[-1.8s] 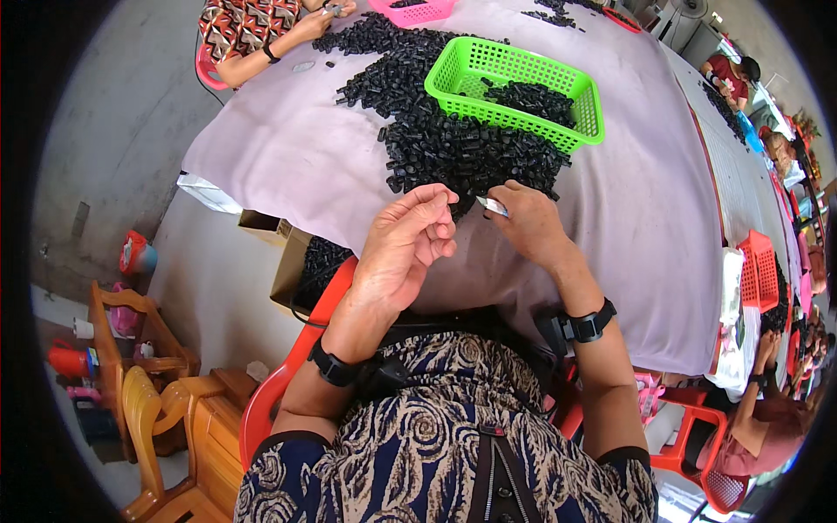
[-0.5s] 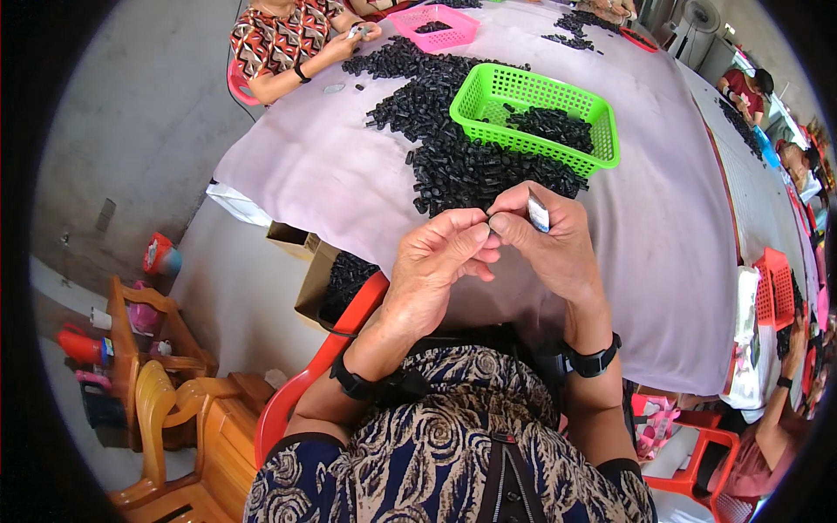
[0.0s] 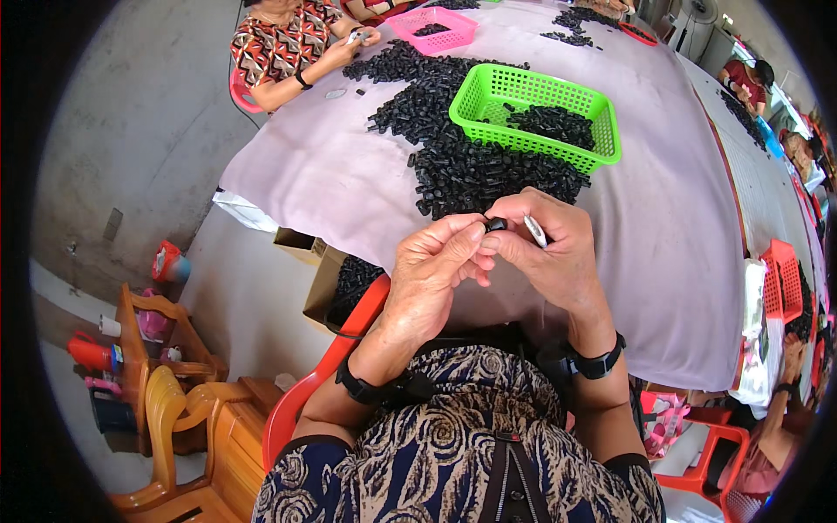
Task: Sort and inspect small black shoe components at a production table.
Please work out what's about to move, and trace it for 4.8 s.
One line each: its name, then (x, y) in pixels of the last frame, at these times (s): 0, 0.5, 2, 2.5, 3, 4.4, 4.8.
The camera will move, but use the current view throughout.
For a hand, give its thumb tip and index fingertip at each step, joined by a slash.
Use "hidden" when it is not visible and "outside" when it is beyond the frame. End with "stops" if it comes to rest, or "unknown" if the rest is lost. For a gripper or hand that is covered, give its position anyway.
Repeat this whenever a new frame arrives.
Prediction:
small metal trimming blade: (535, 231) (544, 219) (541, 226) (541, 215) (545, 217) (491, 230) (490, 232)
small black shoe component: (496, 225) (495, 232) (487, 227) (493, 229) (495, 228) (472, 209) (473, 211)
left hand: (473, 229)/(485, 220) (473, 225)/(490, 229) (461, 222)/(480, 224) (473, 228)/(489, 221) (476, 228)/(493, 221) (450, 220)/(470, 206) (456, 225)/(472, 207)
right hand: (492, 237)/(497, 216) (503, 220)/(501, 221) (499, 222)/(495, 213) (500, 213)/(501, 219) (506, 212)/(501, 215) (485, 243)/(488, 224) (484, 244)/(491, 231)

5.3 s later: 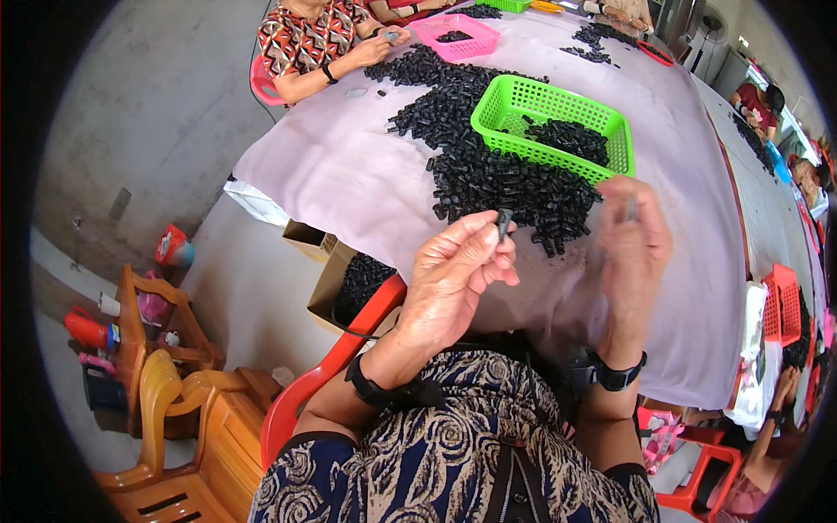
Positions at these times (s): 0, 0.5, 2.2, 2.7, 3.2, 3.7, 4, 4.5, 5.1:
small metal trimming blade: (629, 212) (550, 241) (547, 242) (548, 232) (560, 225) (538, 230) (537, 226) (595, 144) (537, 237)
right hand: (606, 216)/(606, 192) (510, 233)/(510, 219) (511, 235)/(517, 227) (516, 221)/(519, 228) (525, 218)/(520, 206) (507, 227)/(503, 215) (511, 222)/(514, 212) (571, 149)/(572, 147) (546, 243)/(547, 235)

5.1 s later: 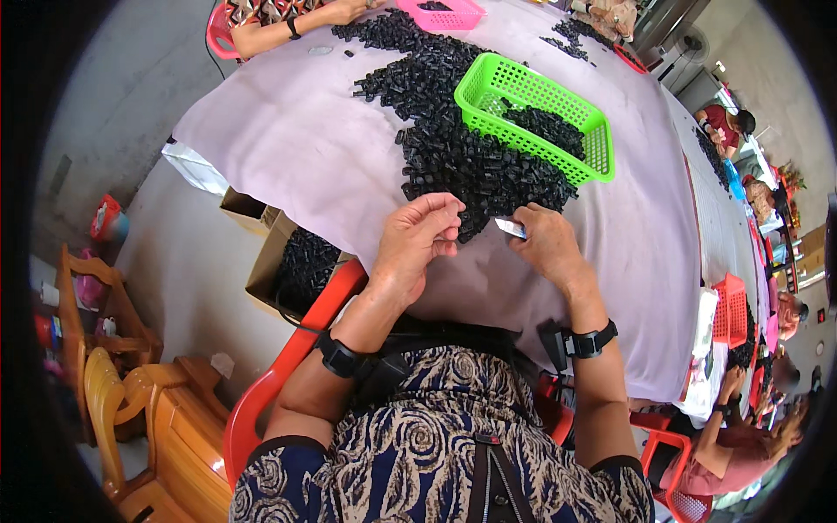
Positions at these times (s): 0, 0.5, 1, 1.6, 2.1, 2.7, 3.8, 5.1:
small metal trimming blade: (511, 228) (537, 203) (532, 212) (539, 223) (539, 222) (535, 229) (544, 223) (533, 205)
left hand: (451, 206)/(459, 205) (472, 215)/(481, 211) (476, 218)/(484, 204) (482, 222)/(492, 215) (484, 222)/(497, 220) (478, 217)/(493, 213) (481, 216)/(494, 229) (461, 212)/(469, 217)
right hand: (520, 235)/(522, 226) (503, 218)/(502, 205) (490, 223)/(487, 206) (492, 232)/(495, 214) (503, 212)/(503, 216) (489, 228)/(493, 202) (501, 226)/(494, 208) (522, 211)/(527, 207)

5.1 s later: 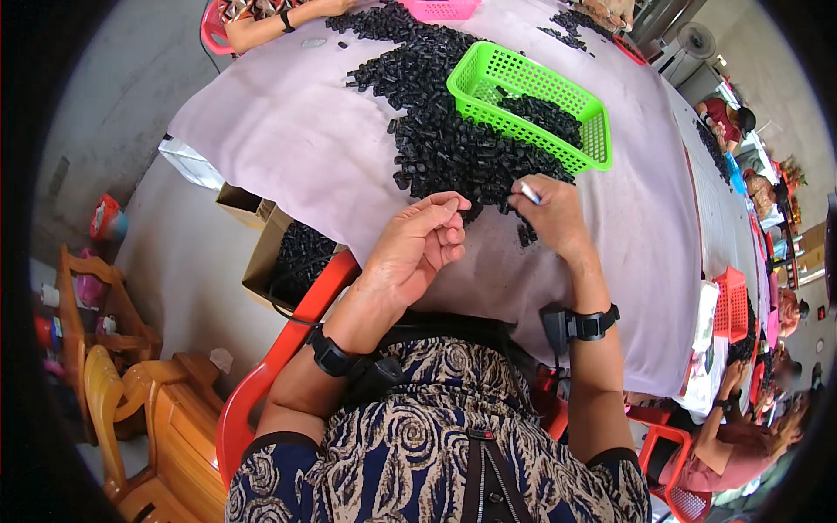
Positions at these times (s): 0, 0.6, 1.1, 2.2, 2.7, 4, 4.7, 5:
small metal trimming blade: (530, 194) (513, 206) (532, 189) (534, 212) (531, 209) (538, 203) (523, 210) (539, 200)
small black shoe component: hidden hidden (479, 191) (485, 206) (483, 208) (484, 199) (479, 212) (489, 208)
left hand: (453, 200)/(461, 204) (453, 200)/(462, 204) (466, 205)/(470, 191) (470, 200)/(489, 199) (467, 200)/(482, 213) (472, 213)/(481, 198) (477, 226)/(486, 205) (475, 214)/(490, 209)
right hand: (518, 199)/(523, 195) (508, 218)/(517, 209) (490, 195)/(497, 192) (490, 210)/(493, 190) (485, 210)/(479, 197) (498, 195)/(493, 195) (487, 200)/(489, 200) (508, 196)/(496, 198)

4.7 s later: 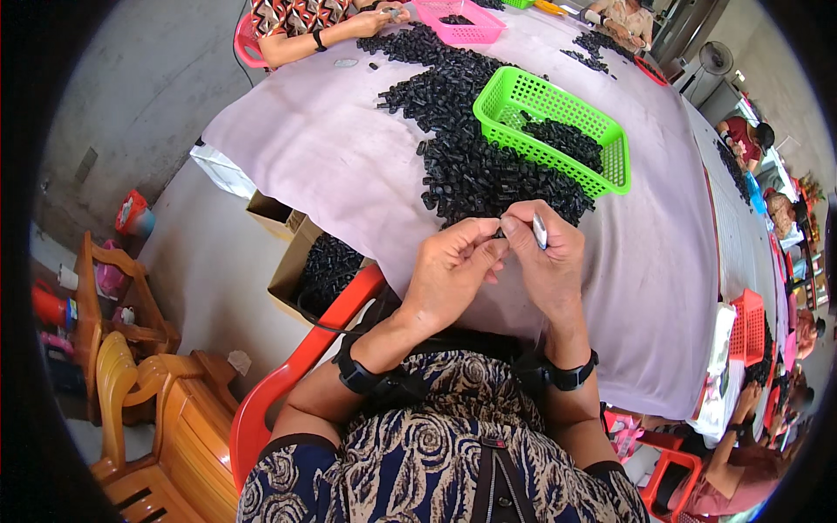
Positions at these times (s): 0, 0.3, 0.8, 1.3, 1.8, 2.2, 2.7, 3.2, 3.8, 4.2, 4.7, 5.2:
small metal trimming blade: (540, 231) (555, 222) (556, 230) (592, 174) (564, 221) (541, 252) (537, 221) (543, 232) (555, 222) (549, 235) (555, 233) (511, 238)
small black shoe component: hidden hidden hidden hidden hidden hidden (498, 214) (506, 228) (507, 239) (503, 230) (505, 229) (490, 215)
left hand: (497, 245)/(506, 226) (495, 234)/(509, 230) (494, 230)/(510, 235) (484, 224)/(499, 226) (465, 209)/(473, 211) (469, 212)/(476, 213) (483, 222)/(493, 214) (494, 226)/(508, 224) (498, 227)/(507, 242) (490, 224)/(505, 230) (491, 229)/(507, 224) (470, 211)/(487, 206)
right hand: (507, 221)/(509, 221) (526, 217)/(515, 220) (514, 226)/(513, 216) (561, 170)/(566, 168) (550, 230)/(558, 230) (542, 261)/(548, 253) (499, 229)/(503, 207) (497, 244)/(504, 221) (521, 222)/(514, 226) (503, 239)/(504, 221) (516, 227)/(513, 212) (496, 251)/(502, 227)

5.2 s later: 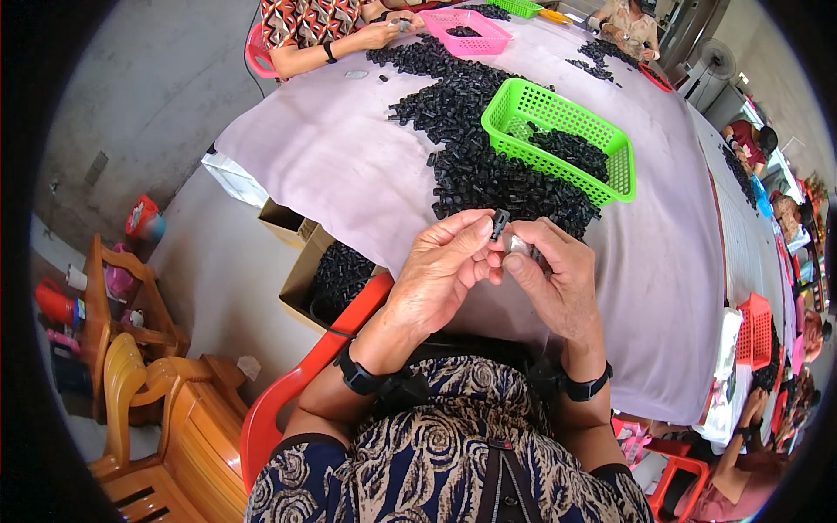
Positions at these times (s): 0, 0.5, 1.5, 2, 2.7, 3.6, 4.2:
small metal trimming blade: (518, 246) (517, 246) (545, 248) (558, 246) (606, 189) (560, 255) (554, 223)
small black shoe component: (498, 224) (502, 227) (517, 236) (516, 244) hidden hidden hidden
left hand: (478, 220)/(495, 216) (480, 223)/(497, 216) (498, 234)/(515, 234) (501, 238)/(516, 239) (481, 225)/(496, 231) (484, 227)/(491, 227) (494, 231)/(505, 224)
right hand: (504, 258)/(510, 235) (506, 258)/(513, 235) (507, 252)/(518, 226) (524, 236)/(522, 230) (580, 179)/(585, 176) (564, 264)/(568, 258) (517, 236)/(512, 217)

